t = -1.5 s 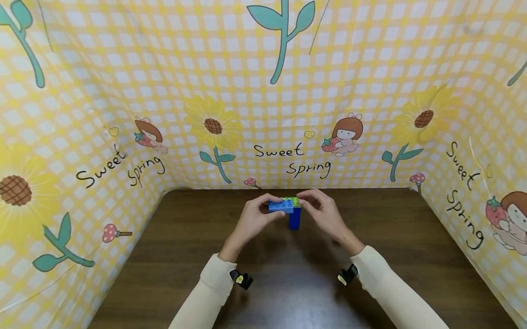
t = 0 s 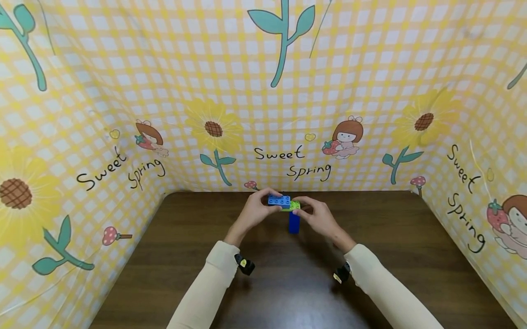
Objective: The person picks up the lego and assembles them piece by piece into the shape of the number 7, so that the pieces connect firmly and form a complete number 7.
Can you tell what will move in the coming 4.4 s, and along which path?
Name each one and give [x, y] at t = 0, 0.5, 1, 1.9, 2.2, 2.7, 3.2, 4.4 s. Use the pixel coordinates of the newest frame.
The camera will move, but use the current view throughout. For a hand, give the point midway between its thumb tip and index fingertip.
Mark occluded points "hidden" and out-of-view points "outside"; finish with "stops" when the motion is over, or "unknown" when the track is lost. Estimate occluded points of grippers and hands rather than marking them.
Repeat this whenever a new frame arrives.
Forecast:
right hand: [284, 204] [283, 204] [284, 205] [283, 204] [283, 205] [284, 205] [298, 208] [326, 238]

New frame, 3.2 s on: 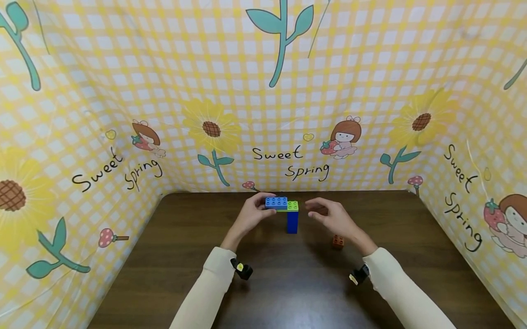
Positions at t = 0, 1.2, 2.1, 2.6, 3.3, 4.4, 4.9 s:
small orange lego brick: [338, 241] [337, 241] [333, 235] [316, 209] [298, 201] [295, 206] [294, 206]
right hand: [297, 208] [325, 238] [321, 231] [304, 209] [286, 201] [283, 206] [283, 207]

